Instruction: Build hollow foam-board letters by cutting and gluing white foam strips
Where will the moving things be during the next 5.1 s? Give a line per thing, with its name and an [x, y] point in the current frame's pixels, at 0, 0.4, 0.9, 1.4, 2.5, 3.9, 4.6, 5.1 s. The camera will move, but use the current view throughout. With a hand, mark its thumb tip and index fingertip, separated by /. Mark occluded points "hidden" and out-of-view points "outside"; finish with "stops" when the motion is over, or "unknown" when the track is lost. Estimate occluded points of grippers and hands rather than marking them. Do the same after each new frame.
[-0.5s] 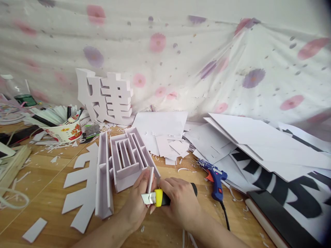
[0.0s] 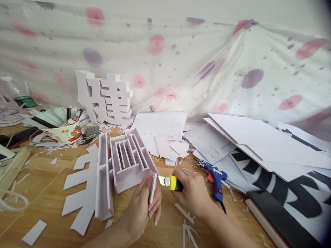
yellow and black utility knife: [180, 184] [170, 199] [172, 193] [175, 190] [181, 185] [175, 183] [182, 189] [182, 189]
blue hot glue gun: [215, 176] [215, 176] [215, 176] [215, 176] [215, 176] [215, 176] [215, 176] [224, 165]
small white foam piece: [153, 188] [153, 185] [153, 184] [153, 184] [157, 193] [162, 183] [154, 169] [148, 161]
left hand: [153, 174]/[155, 195] [150, 172]/[154, 192] [152, 172]/[155, 191] [154, 173]/[156, 193] [157, 179]/[161, 197] [162, 183]/[161, 189] [152, 170]/[152, 171] [148, 168]/[149, 161]
right hand: [176, 185]/[174, 185] [163, 202]/[162, 198] [168, 194]/[167, 192] [172, 191]/[170, 191] [177, 187]/[174, 187] [176, 181]/[177, 176] [214, 183]/[222, 191] [218, 178]/[226, 176]

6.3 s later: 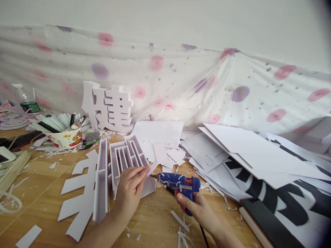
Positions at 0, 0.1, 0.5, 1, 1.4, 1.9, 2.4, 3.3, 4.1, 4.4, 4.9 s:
blue hot glue gun: [182, 185] [183, 185] [185, 182] [188, 178] [193, 176] [192, 179] [192, 179] [193, 177] [191, 180] stops
left hand: [143, 174]/[152, 167] [143, 175]/[153, 167] [143, 175]/[153, 167] [143, 176]/[153, 168] [145, 177]/[151, 169] [145, 172]/[145, 175] [145, 173]/[144, 176] [146, 175]/[145, 178] stops
right hand: [177, 193]/[176, 194] [177, 193]/[177, 194] [179, 190]/[179, 194] [180, 185]/[185, 195] [185, 182]/[182, 187] [190, 189]/[185, 197] [188, 189]/[186, 198] [188, 185]/[190, 197] [182, 186]/[179, 185] stops

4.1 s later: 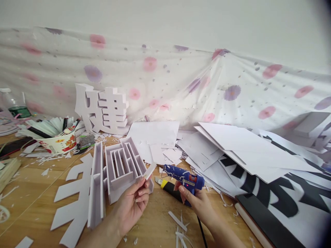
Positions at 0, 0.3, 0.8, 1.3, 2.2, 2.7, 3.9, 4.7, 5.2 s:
blue hot glue gun: [187, 179] [186, 179] [185, 180] [182, 184] [178, 189] [178, 189] [195, 176] [194, 186] [194, 186]
small white foam piece: [149, 172] [149, 171] [149, 171] [149, 170] [149, 170] [149, 170] [150, 174] [166, 206] [147, 197]
left hand: [144, 181]/[144, 180] [143, 180]/[143, 179] [143, 181]/[144, 180] [143, 180]/[144, 179] [143, 180]/[143, 179] [143, 180]/[143, 180] [147, 179]/[146, 183] [155, 203]/[158, 214] [106, 187]/[110, 185]
right hand: [178, 186]/[175, 185] [178, 186]/[176, 184] [178, 185]/[175, 186] [174, 191]/[171, 190] [171, 197]/[166, 190] [172, 197]/[168, 195] [191, 182]/[197, 187] [178, 210]/[171, 184] [153, 199]/[149, 199]

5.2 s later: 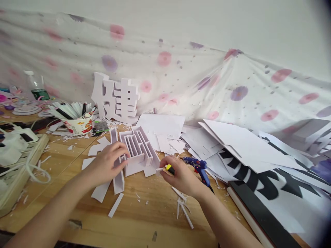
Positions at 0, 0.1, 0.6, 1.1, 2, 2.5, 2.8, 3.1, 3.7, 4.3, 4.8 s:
small white foam piece: [160, 169] [152, 170] [122, 176] [118, 186] stops
left hand: [128, 159]/[129, 159] [120, 165]/[121, 166] [118, 170]/[120, 170] [116, 170]/[120, 170] [116, 170]/[120, 170] [116, 169]/[121, 170] [112, 187]/[107, 189] [111, 207]/[111, 208] [114, 200]/[112, 195] [116, 192]/[111, 195] [119, 187]/[112, 194]
right hand: [164, 172]/[162, 171] [156, 172]/[154, 170] [126, 173]/[125, 172] [123, 185]/[119, 186] [121, 186]/[118, 188] [122, 185]/[117, 187] [122, 185]/[119, 187] [122, 185]/[119, 186] [123, 184]/[119, 187] [124, 185]/[120, 190] [122, 187]/[120, 191]

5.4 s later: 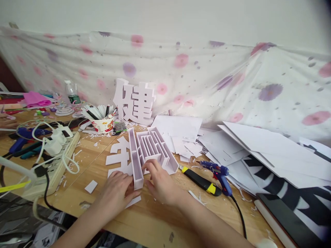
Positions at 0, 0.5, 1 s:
left hand: [140, 189]/[131, 191] [139, 178]/[132, 191] [140, 178]/[133, 190]
right hand: [149, 180]/[141, 170] [142, 182]/[144, 186] [143, 185]/[145, 186]

